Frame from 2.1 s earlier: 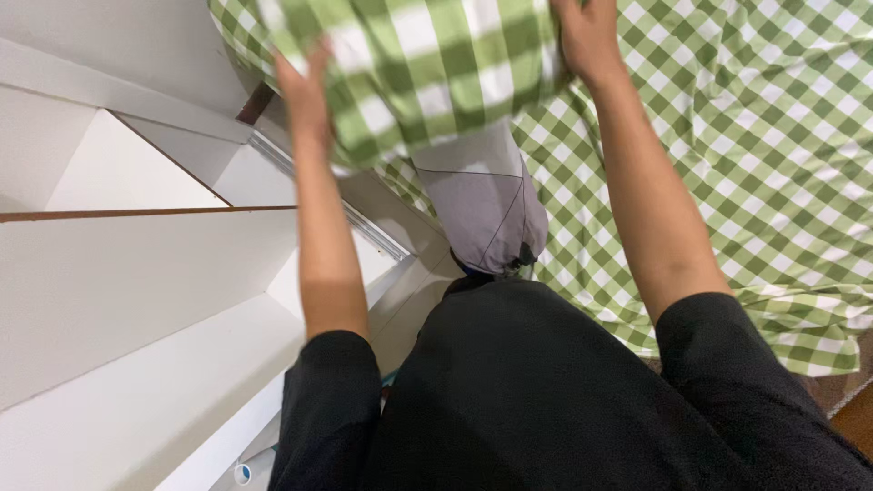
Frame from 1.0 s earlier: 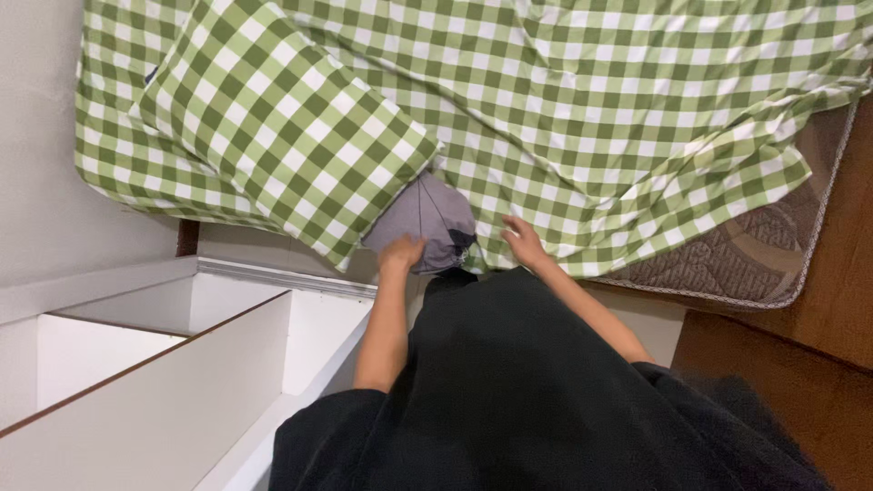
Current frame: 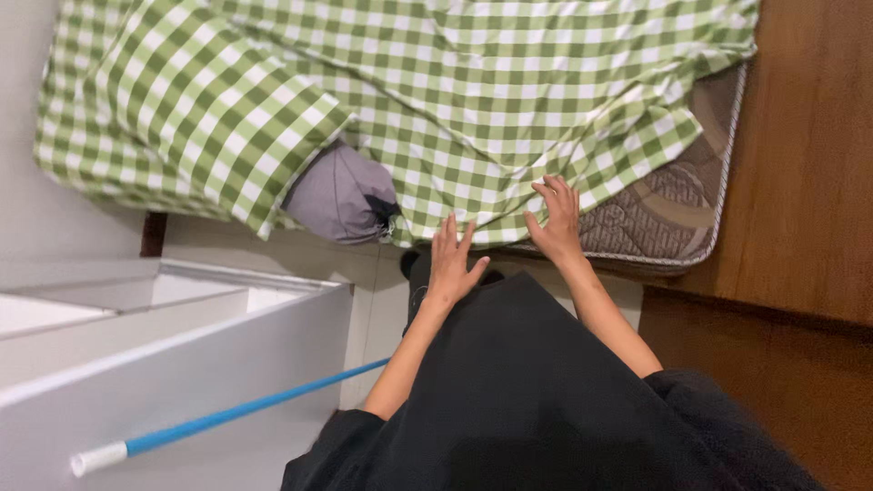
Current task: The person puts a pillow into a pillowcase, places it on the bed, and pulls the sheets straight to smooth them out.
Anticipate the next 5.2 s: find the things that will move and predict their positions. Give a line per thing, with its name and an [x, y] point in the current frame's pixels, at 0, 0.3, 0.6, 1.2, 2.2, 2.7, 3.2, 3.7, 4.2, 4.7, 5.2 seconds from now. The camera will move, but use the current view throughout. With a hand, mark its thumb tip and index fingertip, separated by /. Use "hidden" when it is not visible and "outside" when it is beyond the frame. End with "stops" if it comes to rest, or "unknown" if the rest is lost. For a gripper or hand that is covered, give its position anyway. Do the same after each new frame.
green checkered bed sheet: [457, 89] [457, 89] [457, 89] [457, 89] [457, 89] [489, 101] [507, 124] [521, 127] [519, 132] [522, 145] [514, 169]
left hand: [486, 259]/[471, 221] [487, 263]/[478, 224] [485, 249]/[483, 212] [487, 242]/[478, 195] [663, 221]/[662, 182] [624, 198]/[624, 164] [636, 228]/[645, 221] [665, 203]/[677, 194] [648, 208]/[646, 189] [589, 225]/[593, 229] [593, 263]/[584, 281]
right hand: [527, 213]/[535, 186] [539, 241]/[563, 208] [545, 253]/[575, 226] [551, 265]/[592, 240] [684, 263]/[708, 233] [664, 228]/[667, 204] [672, 206]/[643, 201] [660, 204]/[639, 198] [674, 221]/[655, 213] [709, 250]/[689, 235] [664, 258]/[670, 258]

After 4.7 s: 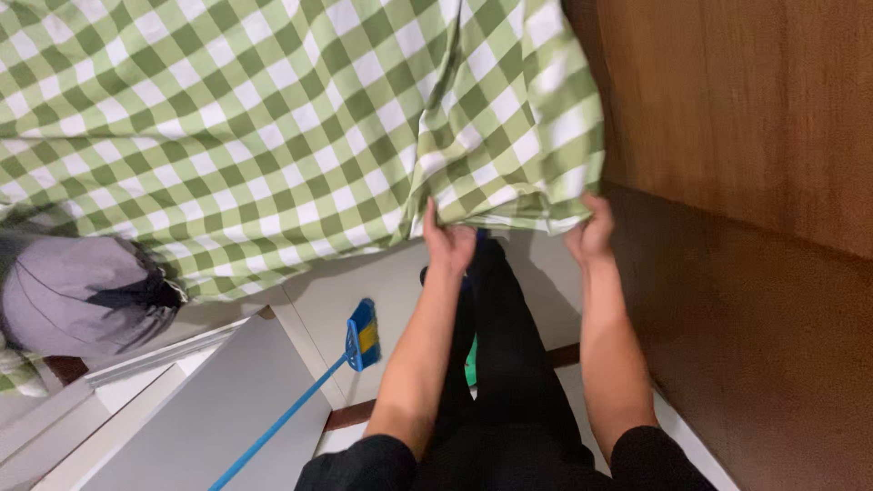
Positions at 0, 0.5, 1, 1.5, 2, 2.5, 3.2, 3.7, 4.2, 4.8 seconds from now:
green checkered bed sheet: [293, 130] [327, 148] [336, 148] [354, 148] [371, 138] [360, 154] [328, 157] [296, 113] [310, 95] [293, 5]
left hand: [431, 202]/[452, 190] [478, 226]/[488, 236] [424, 227]/[447, 207] [423, 203]/[438, 191] [452, 213]/[454, 218] [437, 229]/[438, 221] [414, 169]/[374, 142] [442, 114]/[422, 64] [440, 6]/outside outside
right hand: [602, 185]/[574, 163] [565, 188]/[583, 173] [557, 171]/[555, 167] [561, 167]/[552, 168] [578, 165]/[570, 162] [582, 174]/[571, 162] [558, 40]/[558, 40] [553, 44]/[558, 13] outside/[536, 9] outside

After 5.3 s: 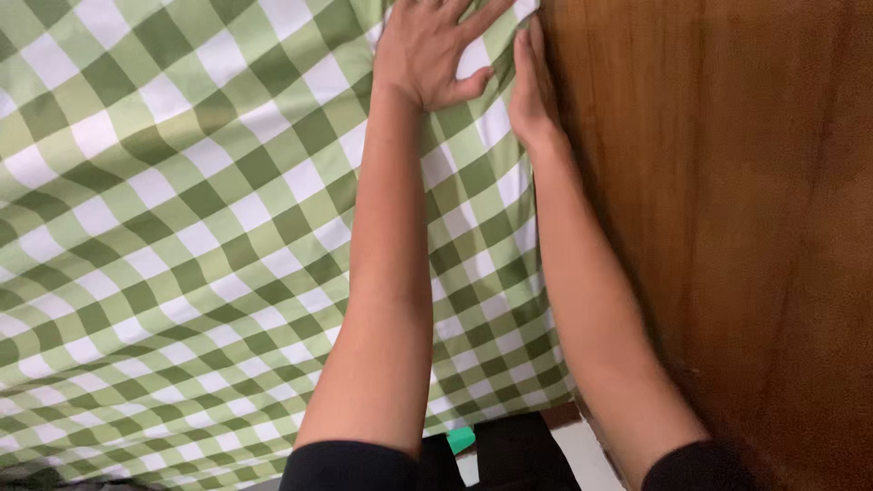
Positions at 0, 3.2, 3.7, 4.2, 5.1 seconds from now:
green checkered bed sheet: [259, 232] hidden hidden [247, 217] [345, 291]
left hand: [491, 72]/outside [483, 130]/[480, 64] [481, 129]/[477, 62] [489, 111]/[484, 43] [534, 74]/[531, 12]

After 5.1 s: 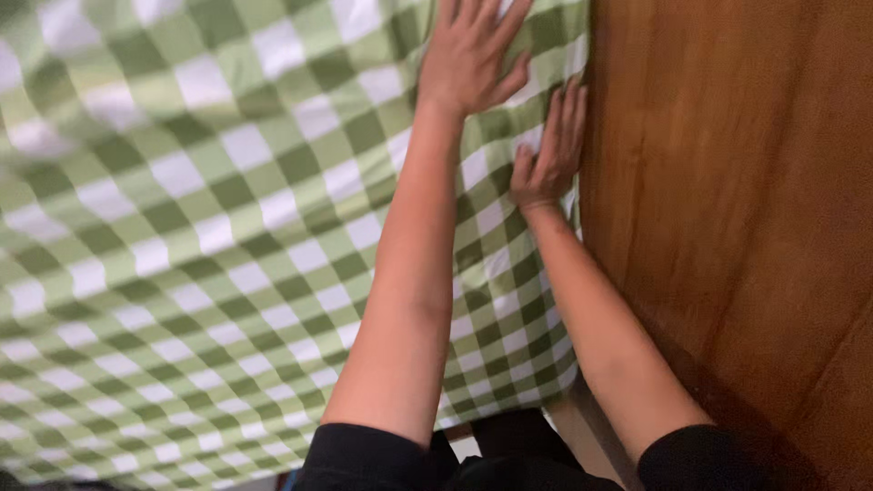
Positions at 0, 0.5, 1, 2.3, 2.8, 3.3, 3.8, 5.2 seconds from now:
green checkered bed sheet: [273, 225] [273, 225] [273, 225] [273, 225] [273, 225] [426, 334] [125, 80] [125, 80]
left hand: [528, 59]/outside [514, 273]/[505, 233] [489, 314]/[475, 279] unknown
right hand: [527, 141]/[559, 91] [601, 62]/outside unknown

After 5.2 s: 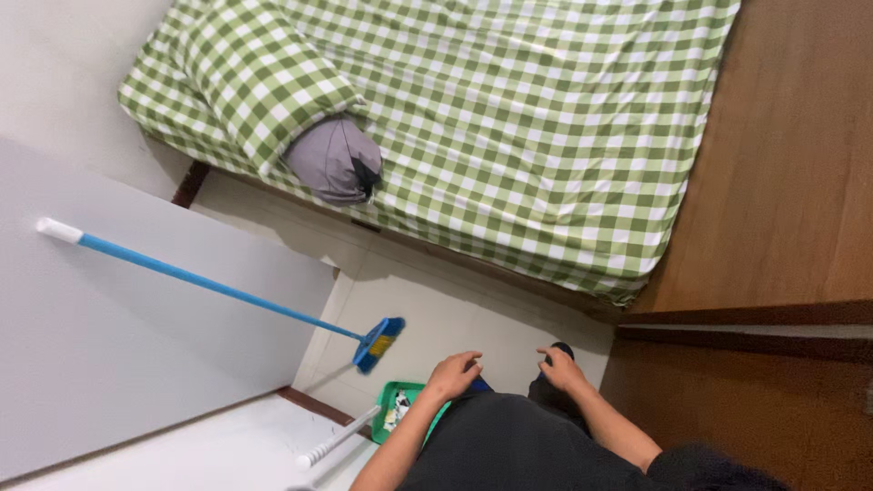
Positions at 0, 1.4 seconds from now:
left hand: [478, 369]/[477, 357] [410, 292]/[404, 282]
right hand: [532, 361]/[531, 346] [479, 215]/[483, 194]

